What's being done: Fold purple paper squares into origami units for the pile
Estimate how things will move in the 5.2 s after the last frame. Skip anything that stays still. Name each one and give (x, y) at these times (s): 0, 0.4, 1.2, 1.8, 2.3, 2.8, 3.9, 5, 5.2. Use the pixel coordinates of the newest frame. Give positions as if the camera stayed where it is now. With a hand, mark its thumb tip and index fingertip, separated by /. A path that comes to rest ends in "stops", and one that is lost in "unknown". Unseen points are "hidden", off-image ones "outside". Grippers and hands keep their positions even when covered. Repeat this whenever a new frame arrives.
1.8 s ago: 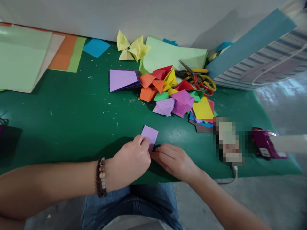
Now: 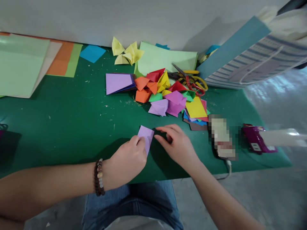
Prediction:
light purple paper square: (144, 139) (161, 135) (161, 146) (153, 145) (151, 146) (150, 141) stops
left hand: (141, 154)/(141, 151) (148, 149)/(151, 136) (140, 144)/(146, 151) (146, 158)/(148, 153) (151, 175)/(147, 172) (155, 180)/(158, 157) (149, 175)/(155, 158) stops
right hand: (157, 135)/(157, 130) (171, 137)/(177, 134) (167, 159)/(178, 147) (169, 148)/(163, 150) (156, 138)/(156, 136) (153, 135)/(156, 135) stops

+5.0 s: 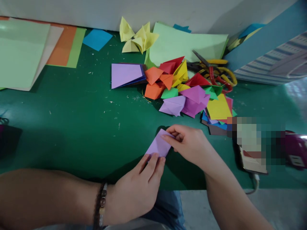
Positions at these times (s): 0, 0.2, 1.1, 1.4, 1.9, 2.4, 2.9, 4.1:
left hand: (156, 184)/(163, 166) (157, 185)/(164, 167) (156, 198)/(161, 157) (159, 199)/(159, 156) (156, 194)/(160, 155) (157, 192)/(159, 154) stops
right hand: (162, 135)/(166, 138) (162, 136)/(166, 138) (161, 135)/(166, 137) (161, 135)/(166, 138) (161, 134)/(165, 137) (176, 157)/(173, 151) (171, 153)/(172, 152) (180, 138)/(178, 135)

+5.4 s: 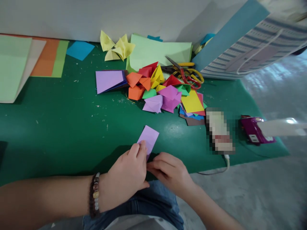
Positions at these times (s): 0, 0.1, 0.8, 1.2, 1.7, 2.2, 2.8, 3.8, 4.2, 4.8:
light purple paper square: (147, 141) (147, 142) (142, 145) (142, 146) (142, 147) (142, 146) (141, 147) (140, 152) stops
left hand: (147, 183)/(145, 150) (149, 185)/(146, 150) (150, 185)/(146, 151) (150, 186)/(147, 152) (150, 186)/(146, 152) (150, 186)/(147, 151) (144, 152)/(140, 127) (133, 125)/(132, 136) (138, 128)/(132, 125) (144, 133)/(131, 129)
right hand: (152, 165)/(149, 168) (162, 156)/(160, 153) (152, 143)/(154, 146) (149, 133)/(151, 135) (150, 134)/(151, 136) (143, 125)/(139, 123) (154, 105)/(145, 105) (150, 115)/(146, 110) (142, 121)/(139, 116) (139, 125)/(141, 123)

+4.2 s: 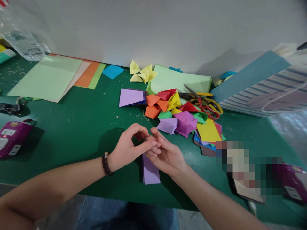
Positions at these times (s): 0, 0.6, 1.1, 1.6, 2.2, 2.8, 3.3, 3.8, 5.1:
light purple paper square: (151, 166) (151, 166) (151, 166) (151, 166) (151, 166) (151, 166) (149, 157) (149, 156) (151, 151)
left hand: (154, 142)/(148, 138) (158, 148)/(146, 141) (156, 141)/(145, 141) (146, 130)/(148, 137) (151, 136)/(148, 139) (153, 158)/(150, 144) (146, 148)/(148, 140) (145, 146)/(147, 139) (146, 138)/(151, 134)
right hand: (159, 137)/(156, 132) (156, 140)/(157, 138) (155, 140)/(159, 140) (162, 133)/(164, 133) (164, 135)/(165, 132) (167, 128)/(173, 136) (174, 121)/(175, 135) (174, 117)/(173, 138) (165, 138)/(169, 138)

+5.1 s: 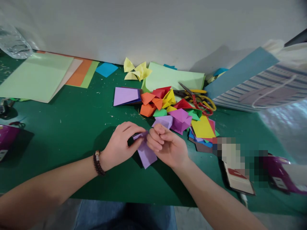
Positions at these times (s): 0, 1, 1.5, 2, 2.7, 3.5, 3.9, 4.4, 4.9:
light purple paper square: (146, 151) (144, 154) (143, 153) (143, 153) (143, 153) (142, 151) (145, 139) (138, 134) (136, 131)
left hand: (141, 138)/(146, 134) (140, 142)/(152, 129) (139, 136)/(144, 129) (138, 134)/(141, 130) (140, 146)/(138, 136) (138, 133)/(135, 137) (141, 132)/(142, 125) (141, 132)/(143, 126) (130, 120)/(133, 122)
right hand: (159, 137)/(164, 136) (158, 136)/(160, 134) (160, 132)/(163, 133) (153, 130)/(153, 138) (152, 127)/(149, 130) (140, 142)/(138, 128) (146, 131)/(149, 121) (148, 134)/(150, 121) (154, 137)/(155, 142)

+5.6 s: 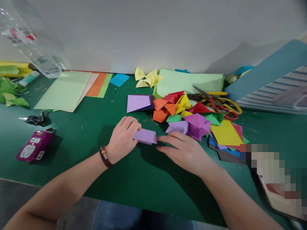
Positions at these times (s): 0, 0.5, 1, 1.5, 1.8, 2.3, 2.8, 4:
light purple paper square: (144, 136) (143, 141) (155, 141) (153, 141) (154, 139) stops
left hand: (138, 133)/(141, 132) (147, 135)/(147, 127) (150, 142)/(151, 141) (149, 152)/(150, 148) (149, 153)/(148, 154) (147, 153)/(146, 157) (146, 152)/(151, 153) (146, 152)/(150, 152)
right hand: (163, 147)/(158, 151) (164, 145)/(154, 146) (168, 149)/(165, 153) (165, 151)/(161, 154) (161, 149)/(159, 149) (159, 143)/(159, 143) (160, 143)/(161, 141) (155, 147)/(155, 150)

